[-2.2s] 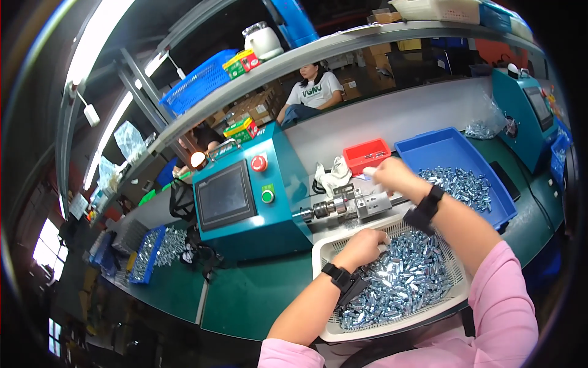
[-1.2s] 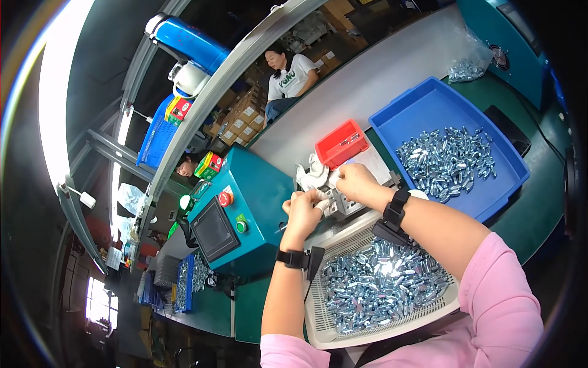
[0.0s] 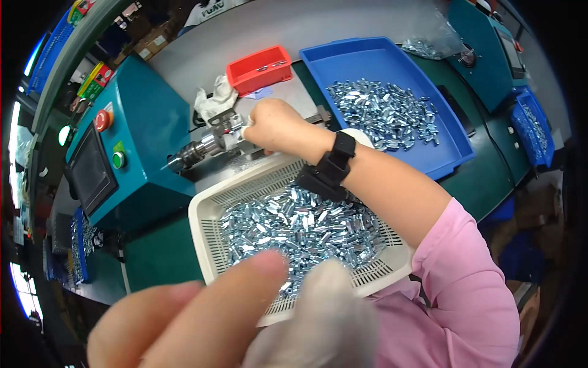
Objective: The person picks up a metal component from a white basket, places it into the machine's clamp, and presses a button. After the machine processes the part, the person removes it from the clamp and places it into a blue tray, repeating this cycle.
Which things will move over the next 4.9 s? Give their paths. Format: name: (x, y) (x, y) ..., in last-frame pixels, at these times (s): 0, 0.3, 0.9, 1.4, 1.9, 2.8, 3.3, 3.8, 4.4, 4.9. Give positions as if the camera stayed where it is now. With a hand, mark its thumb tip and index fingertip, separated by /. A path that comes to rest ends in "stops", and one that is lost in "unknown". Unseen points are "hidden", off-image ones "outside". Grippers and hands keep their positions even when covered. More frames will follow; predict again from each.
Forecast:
sliding metal clamp block: (243, 136) (236, 137) (232, 142) (239, 136) (242, 132) (274, 132) (279, 125) (245, 138) (246, 142) (251, 135)
small silver metal component: hidden hidden hidden hidden hidden hidden (290, 195) (273, 176) (236, 125) hidden
left hand: (332, 287)/(360, 261) (273, 302)/(289, 280) (237, 304)/(243, 281) (271, 221)/(269, 210) (281, 216)/(276, 209) (281, 203)/(287, 195) (282, 199)/(287, 193) (268, 182)/(274, 173) (230, 136)/(229, 129) (256, 158)/(248, 151)
right hand: (251, 131)/(263, 138) (246, 149)/(253, 156) (246, 151)/(250, 160) (251, 143)/(255, 144) (255, 130)/(262, 131) (257, 117)/(274, 106) (310, 80)/(323, 80) (261, 129)/(267, 141) (262, 134)/(265, 143) (265, 125)/(265, 134)

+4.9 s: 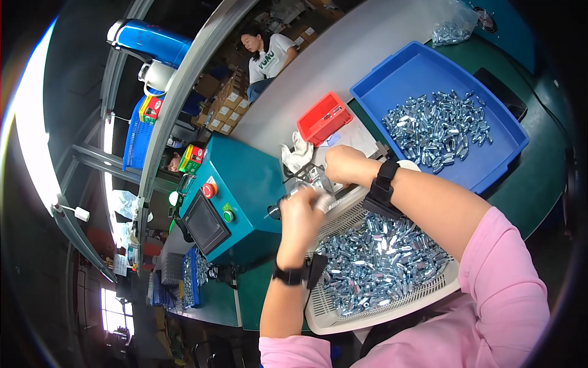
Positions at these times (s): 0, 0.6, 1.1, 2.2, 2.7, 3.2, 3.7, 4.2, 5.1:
sliding metal clamp block: (328, 181) (313, 189) (313, 190) (328, 186) (328, 186) (335, 184) (331, 184) (313, 185) (318, 186)
small silver metal component: hidden hidden hidden hidden (368, 217) (312, 176) hidden hidden hidden
left hand: (333, 202)/(327, 197) (365, 244)/(363, 240) (364, 241)/(368, 234) unknown
right hand: (337, 171)/(339, 178) (328, 194)/(331, 202) (329, 191)/(334, 198) (345, 133)/(358, 120) (295, 166)/(311, 172) (320, 162)/(320, 166) (318, 164)/(319, 163) (321, 190)/(328, 189) (325, 192)/(326, 193)

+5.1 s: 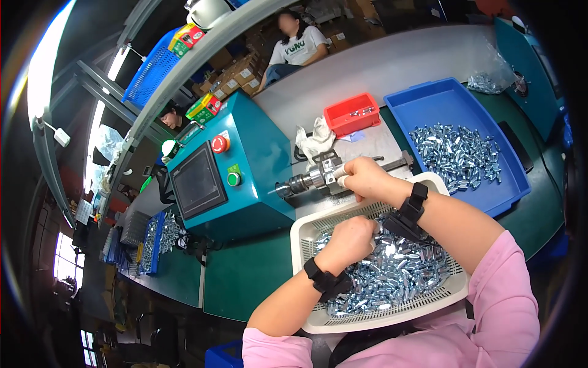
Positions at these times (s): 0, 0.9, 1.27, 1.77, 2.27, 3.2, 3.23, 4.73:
sliding metal clamp block: (336, 176) (357, 173) (362, 170) (349, 175) (352, 176) (335, 176) (334, 176) (358, 175)
small silver metal component: hidden hidden hidden (373, 219) (334, 165) hidden hidden hidden
left hand: (370, 240)/(371, 234) (375, 234)/(375, 226) (374, 231)/(374, 223) (371, 226)/(372, 219) (331, 175)/(328, 168) (360, 242)/(359, 235) (362, 242)/(360, 234) (241, 189)/(235, 176)
right hand: (344, 182)/(343, 184) (343, 158)/(358, 151) (415, 122)/(427, 125) (347, 150)/(353, 157) (346, 149)/(348, 152) (345, 185)/(349, 192) (344, 184)/(349, 191) (344, 161)/(354, 165)

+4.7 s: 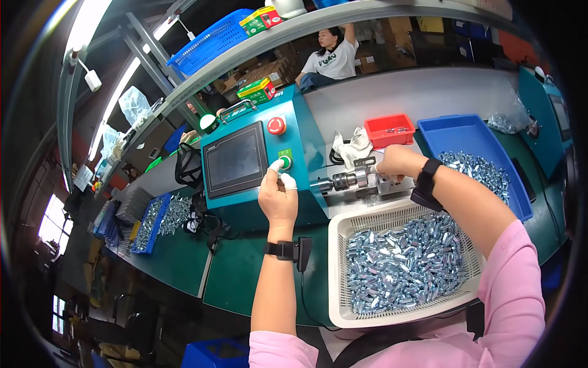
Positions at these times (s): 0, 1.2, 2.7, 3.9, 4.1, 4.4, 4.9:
sliding metal clamp block: (391, 184) (371, 175) (403, 166) (387, 183) (387, 183) (387, 183) (405, 176)
small silver metal component: hidden hidden (349, 159) hidden hidden hidden (378, 170)
left hand: (284, 176)/(281, 162) (286, 175)/(283, 161) (360, 157)/(353, 153) (365, 165)/(363, 159) (374, 170)/(373, 164) (378, 174)/(380, 167) (370, 179)/(375, 174)
right hand: (381, 169)/(389, 175) (380, 175)/(389, 174) (380, 195)/(371, 196) (382, 171)/(393, 167) (420, 150)/(432, 148) (426, 147)/(439, 154) (397, 156)/(391, 159)

